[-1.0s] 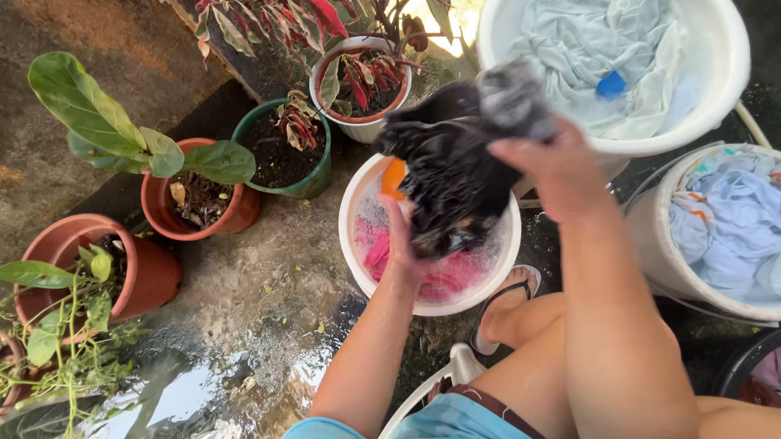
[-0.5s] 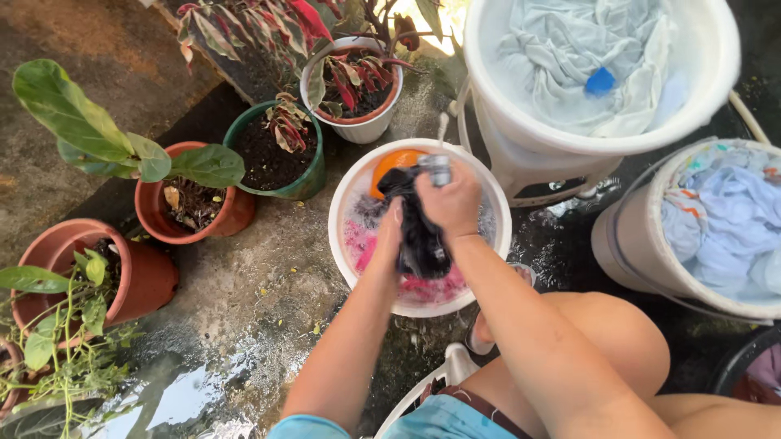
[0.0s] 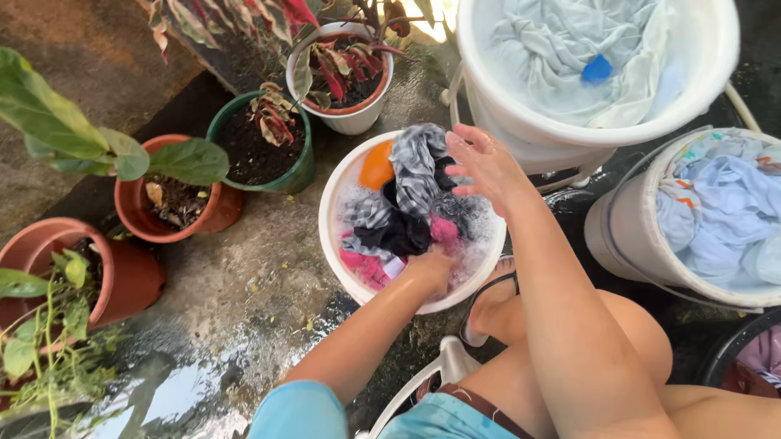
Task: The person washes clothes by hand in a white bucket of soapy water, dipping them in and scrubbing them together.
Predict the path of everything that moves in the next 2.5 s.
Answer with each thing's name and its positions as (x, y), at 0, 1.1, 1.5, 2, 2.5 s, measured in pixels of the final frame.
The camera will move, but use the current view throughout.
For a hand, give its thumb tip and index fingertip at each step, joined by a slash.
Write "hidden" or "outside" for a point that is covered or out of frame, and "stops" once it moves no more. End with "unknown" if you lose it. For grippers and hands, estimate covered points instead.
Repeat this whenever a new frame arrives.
black and gray clothing: (405, 207) (405, 207) (405, 207) (441, 234) (437, 223)
pink garment: (370, 266) (396, 213) (384, 212) (376, 237) (359, 227)
left hand: (443, 288)/(456, 270) (373, 207)/(368, 173) (373, 170)/(393, 167) (390, 203)/(389, 195) (426, 266)/(417, 197)
right hand: (453, 139)/(457, 132) (428, 215)/(436, 231) (416, 200)/(415, 203) (453, 197)/(461, 190) (458, 200)/(443, 157)

